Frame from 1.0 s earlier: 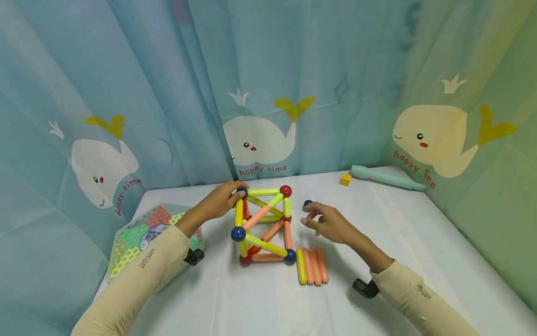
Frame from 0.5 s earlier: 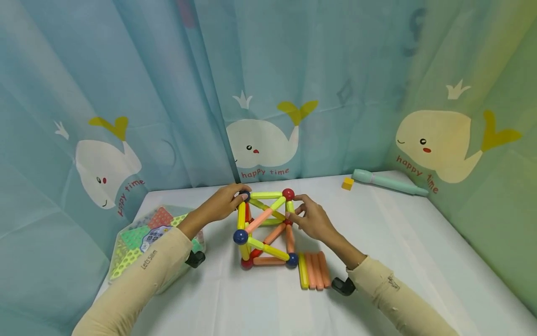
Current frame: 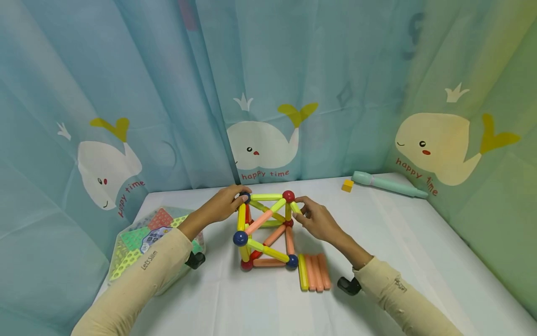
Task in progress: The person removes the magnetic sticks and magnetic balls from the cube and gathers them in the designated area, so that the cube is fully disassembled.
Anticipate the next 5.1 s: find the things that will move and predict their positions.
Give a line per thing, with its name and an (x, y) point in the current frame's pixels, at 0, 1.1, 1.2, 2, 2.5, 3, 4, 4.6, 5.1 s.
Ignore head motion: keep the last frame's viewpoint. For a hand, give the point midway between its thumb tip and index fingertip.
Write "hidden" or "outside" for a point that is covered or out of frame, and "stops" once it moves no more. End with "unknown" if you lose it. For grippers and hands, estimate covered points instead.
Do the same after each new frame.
short lime-green magnetic stick: (295, 208) (306, 230) (306, 231) (299, 238) (299, 236) stops
right hand: (303, 208) (311, 231) (311, 233) (308, 241) (307, 240) (308, 239) (299, 252) (280, 254) (283, 256)

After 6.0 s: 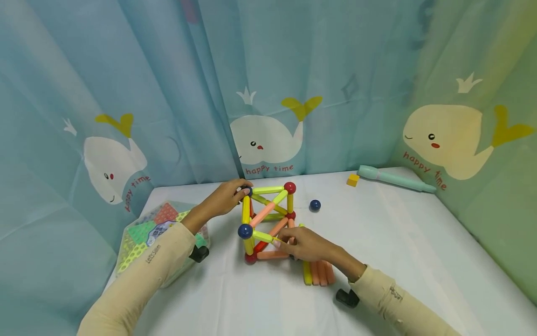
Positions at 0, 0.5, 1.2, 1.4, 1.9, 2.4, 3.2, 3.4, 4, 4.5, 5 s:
long yellow magnetic stick: (279, 243) (279, 244) (290, 238) (292, 237) (310, 235) (343, 259) (335, 266) (331, 263) stops
right hand: (286, 248) (289, 250) (301, 248) (301, 246) (315, 236) (344, 252) (339, 256) (338, 248) (266, 237) stops

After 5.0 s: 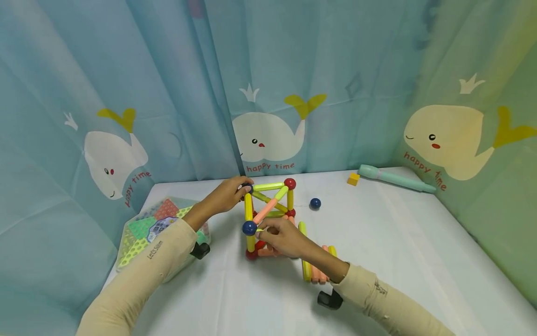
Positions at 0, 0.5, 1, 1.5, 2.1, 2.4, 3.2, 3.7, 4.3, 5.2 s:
short lime-green magnetic stick: (262, 231) (262, 240) (308, 224) (319, 225) (307, 229) stops
right hand: (267, 238) (265, 244) (312, 226) (325, 230) (312, 233) (311, 233) (317, 219) (298, 205) (298, 206) (297, 202)

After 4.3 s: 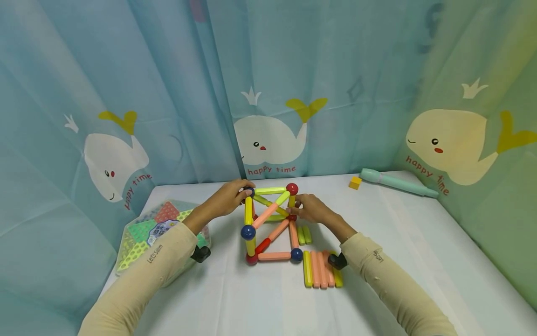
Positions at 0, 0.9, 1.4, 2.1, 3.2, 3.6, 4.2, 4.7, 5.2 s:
long yellow magnetic stick: (291, 204) (293, 205) (293, 205) (302, 207) (348, 270) (343, 268) stops
right hand: (299, 210) (298, 205) (300, 199) (307, 197) (350, 253) (345, 252) (345, 233) (307, 190) (299, 195)

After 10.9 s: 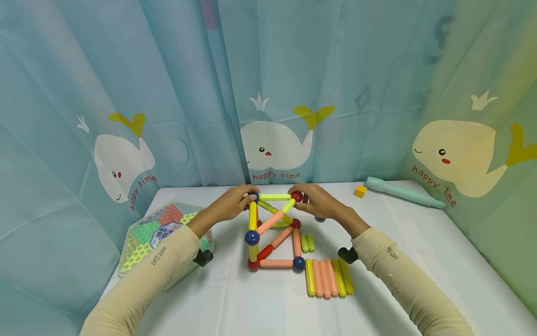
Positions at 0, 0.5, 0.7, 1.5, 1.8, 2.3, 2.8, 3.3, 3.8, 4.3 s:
red magnetic ball: (297, 196) (297, 197) (297, 196) (297, 197) (298, 198) (300, 198) (303, 199) (305, 201) (308, 202) (310, 203)
right hand: (301, 200) (302, 200) (301, 201) (301, 202) (302, 204) (304, 203) (307, 204) (309, 207) (310, 208) (313, 211)

